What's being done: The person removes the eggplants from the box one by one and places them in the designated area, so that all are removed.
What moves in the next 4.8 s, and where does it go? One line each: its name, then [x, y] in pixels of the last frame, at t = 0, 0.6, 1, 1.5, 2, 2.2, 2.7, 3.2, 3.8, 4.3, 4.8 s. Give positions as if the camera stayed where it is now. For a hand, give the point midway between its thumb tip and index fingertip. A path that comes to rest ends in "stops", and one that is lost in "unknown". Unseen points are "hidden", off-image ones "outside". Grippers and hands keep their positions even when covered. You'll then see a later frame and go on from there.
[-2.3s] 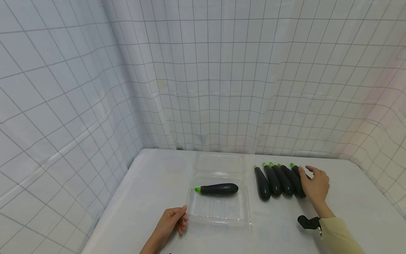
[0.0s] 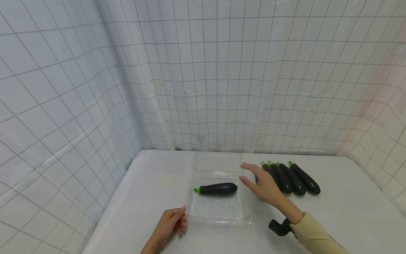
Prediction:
right hand: [234, 172] [222, 177] [217, 181] [213, 182] [211, 184] [212, 185] [213, 188] [214, 190] [214, 191] [213, 194] [213, 196]

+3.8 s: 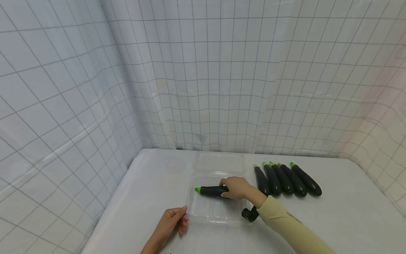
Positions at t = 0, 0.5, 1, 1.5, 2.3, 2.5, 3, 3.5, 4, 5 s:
dark eggplant with green stem: [217, 191] [217, 194] [217, 195] [217, 196] [216, 189] [215, 186] [215, 182] [216, 179] [220, 177] [233, 174]
right hand: [214, 191] [214, 194] [213, 195] [213, 196] [212, 191] [212, 190] [212, 186] [212, 183] [216, 181] [228, 178]

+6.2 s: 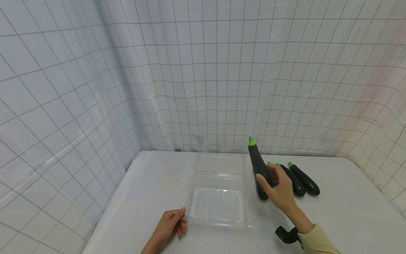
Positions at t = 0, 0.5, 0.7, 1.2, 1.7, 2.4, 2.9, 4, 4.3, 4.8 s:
dark eggplant with green stem: [259, 164] [267, 163] [270, 162] [282, 160] [298, 159] [312, 163] [318, 166] [314, 172] stops
right hand: [255, 171] [261, 170] [265, 169] [275, 166] [291, 163] [305, 166] [312, 170] [311, 175] stops

